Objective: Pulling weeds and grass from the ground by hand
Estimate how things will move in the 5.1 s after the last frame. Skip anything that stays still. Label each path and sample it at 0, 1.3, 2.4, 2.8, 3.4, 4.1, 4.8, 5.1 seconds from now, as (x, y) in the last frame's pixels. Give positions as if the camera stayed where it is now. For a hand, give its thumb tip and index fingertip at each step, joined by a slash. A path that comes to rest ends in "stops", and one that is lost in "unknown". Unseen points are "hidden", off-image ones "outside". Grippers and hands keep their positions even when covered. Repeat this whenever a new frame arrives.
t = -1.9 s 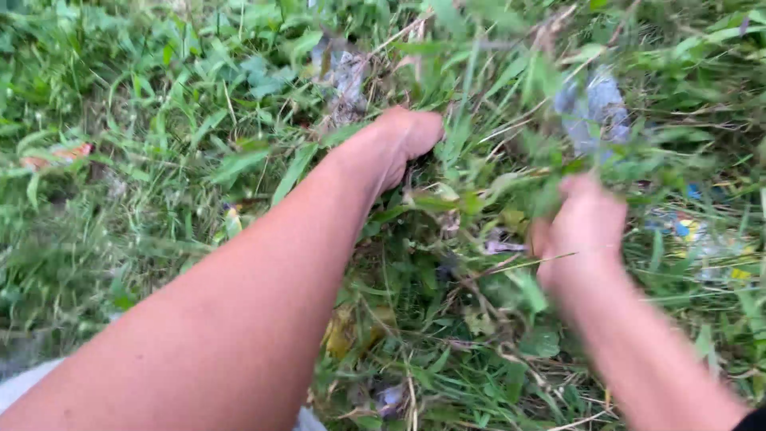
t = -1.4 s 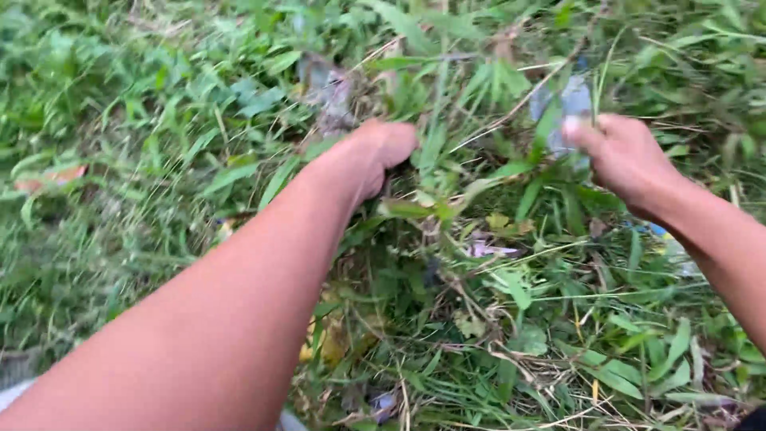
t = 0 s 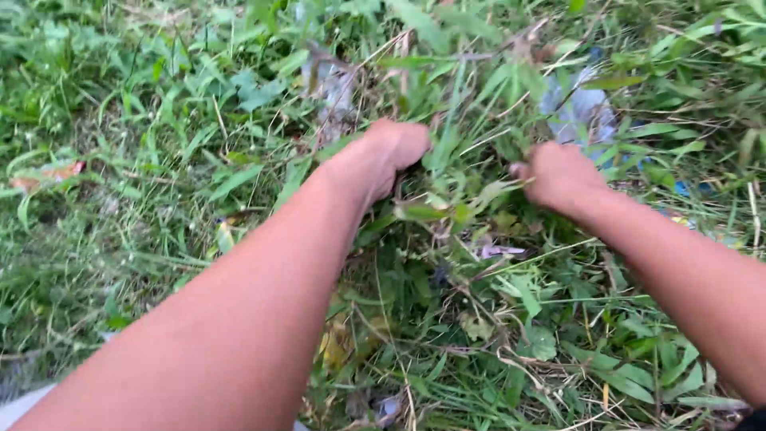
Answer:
long green grass blade: hidden hidden hidden hidden hidden (708, 92) (644, 93) (655, 97)
right hand: (515, 172)/(527, 177) (546, 193)/(544, 211) (522, 157)/(521, 170) (526, 197)/(520, 206) (557, 174)/(581, 182) outside (681, 14)/(662, 1) unknown

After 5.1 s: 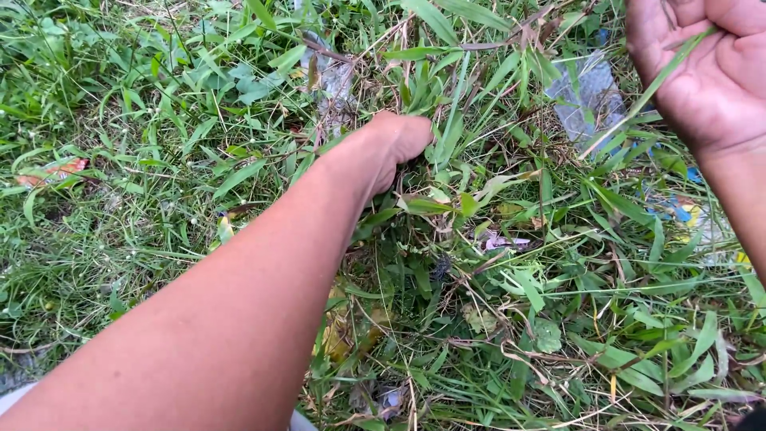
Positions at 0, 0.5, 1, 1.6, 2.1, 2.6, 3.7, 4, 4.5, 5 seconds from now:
long green grass blade: (667, 82) (688, 89) hidden hidden hidden hidden hidden hidden hidden hidden
left hand: (422, 139)/(401, 140) (423, 147)/(392, 129) (424, 146)/(398, 136) (429, 146)/(404, 141) (439, 149)/(412, 147) (446, 151)/(414, 145) (435, 150)/(410, 152) (429, 152)/(409, 153) (425, 150)/(408, 144) (430, 151)/(409, 142)

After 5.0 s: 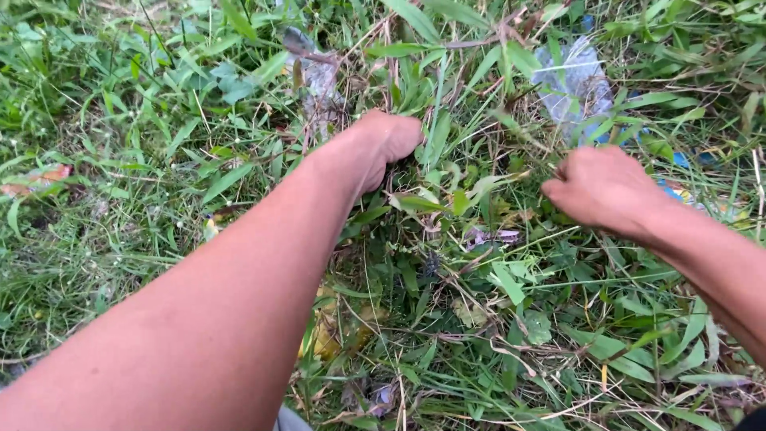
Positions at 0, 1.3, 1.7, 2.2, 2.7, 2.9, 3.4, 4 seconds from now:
small leafy grass sprig: hidden hidden (588, 135) (627, 133) (579, 153) (516, 214) hidden hidden
left hand: (413, 145)/(393, 138) (402, 158)/(397, 157) (409, 148)/(414, 154) (405, 150)/(380, 135) (408, 150)/(384, 139) (407, 153)/(390, 145) (410, 167)/(420, 170) (415, 157)/(391, 146)
right hand: (544, 190)/(569, 213) (526, 177)/(519, 193) (550, 103)/(565, 102) (601, 109)/(611, 79) (556, 121)/(551, 128) (512, 191)/(540, 211) (505, 205)/(508, 232) (535, 207)/(547, 224)

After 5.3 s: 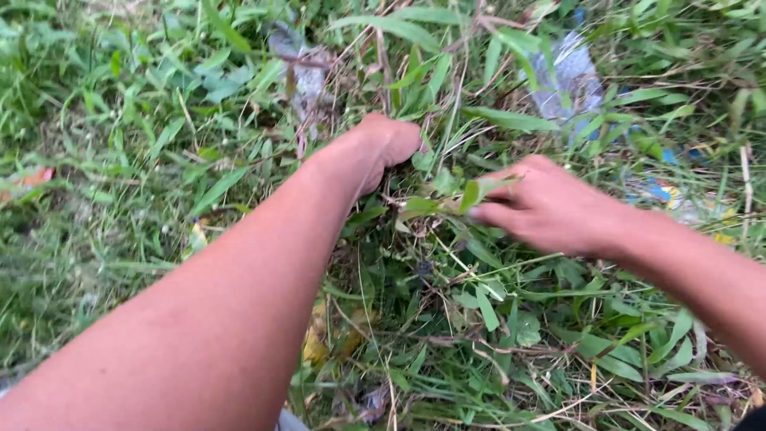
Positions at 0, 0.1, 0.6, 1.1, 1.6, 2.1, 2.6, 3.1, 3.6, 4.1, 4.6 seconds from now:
left hand: (412, 151)/(378, 132) (418, 146)/(387, 146) (407, 158)/(373, 131) (433, 162)/(417, 160) (415, 156)/(385, 136) (426, 153)/(408, 152) (409, 157)/(388, 155) (415, 148)/(395, 148) (408, 158)/(382, 139) (430, 150)/(408, 147) (401, 141)/(384, 139)
right hand: (490, 210)/(518, 223) (503, 190)/(522, 199) (554, 184)/(570, 196) (484, 195)/(501, 221) (541, 190)/(558, 212) (463, 198)/(471, 209) (522, 204)/(538, 221) (537, 179)/(558, 184) (537, 209)/(549, 226) (521, 184)/(537, 187) (474, 208)/(491, 218)

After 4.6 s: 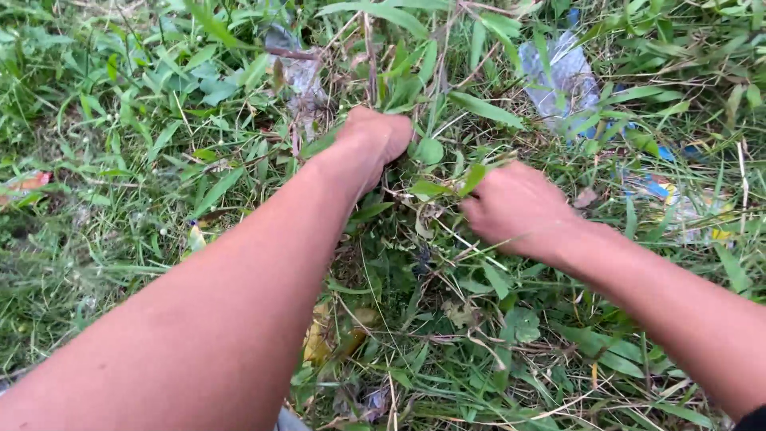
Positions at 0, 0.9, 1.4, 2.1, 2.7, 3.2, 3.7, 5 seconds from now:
bunch of leafy weeds and grass: (421, 122) (419, 123) (426, 127) (431, 128) (454, 123) (501, 133) (495, 138) (388, 89)
left hand: (404, 136)/(387, 136) (393, 143)/(374, 145) (413, 150)/(388, 141) (411, 151)/(387, 147) (454, 153)/(429, 144) (497, 154)/(466, 149) (501, 157)/(468, 162) (361, 109)/(356, 116)
right hand: (477, 204)/(493, 214) (499, 189)/(509, 192) (469, 234)/(488, 234) (490, 224)/(505, 235) (557, 191)/(569, 200) (580, 191)/(591, 194) (553, 238)/(555, 233) (539, 195)/(548, 194)

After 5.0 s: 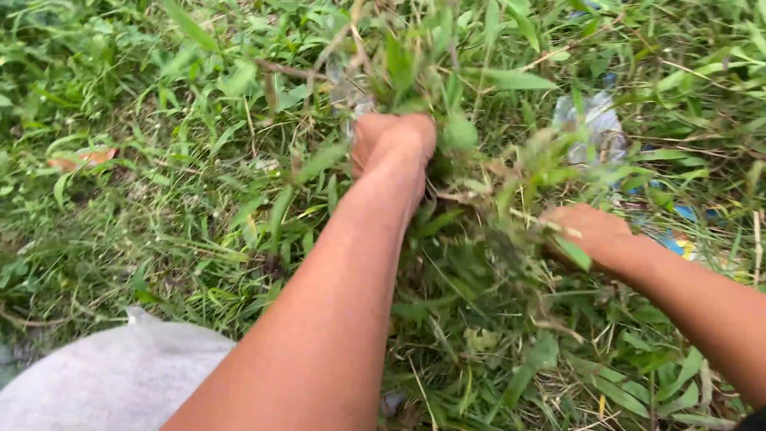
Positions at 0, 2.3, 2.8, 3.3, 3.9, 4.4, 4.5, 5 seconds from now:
left hand: (415, 135)/(407, 140) (387, 140)/(372, 134) (394, 134)/(379, 130) (394, 138)/(379, 135) (398, 140)/(382, 139) (397, 138)/(381, 138) (396, 140)/(380, 140) (400, 144)/(384, 146)
right hand: (560, 238)/(568, 238) (516, 215)/(514, 225) (475, 184)/(488, 177) (520, 240)/(523, 239) (538, 163)/(520, 165) (494, 170)/(483, 180) (507, 147)/(479, 142) (501, 235)/(505, 236)

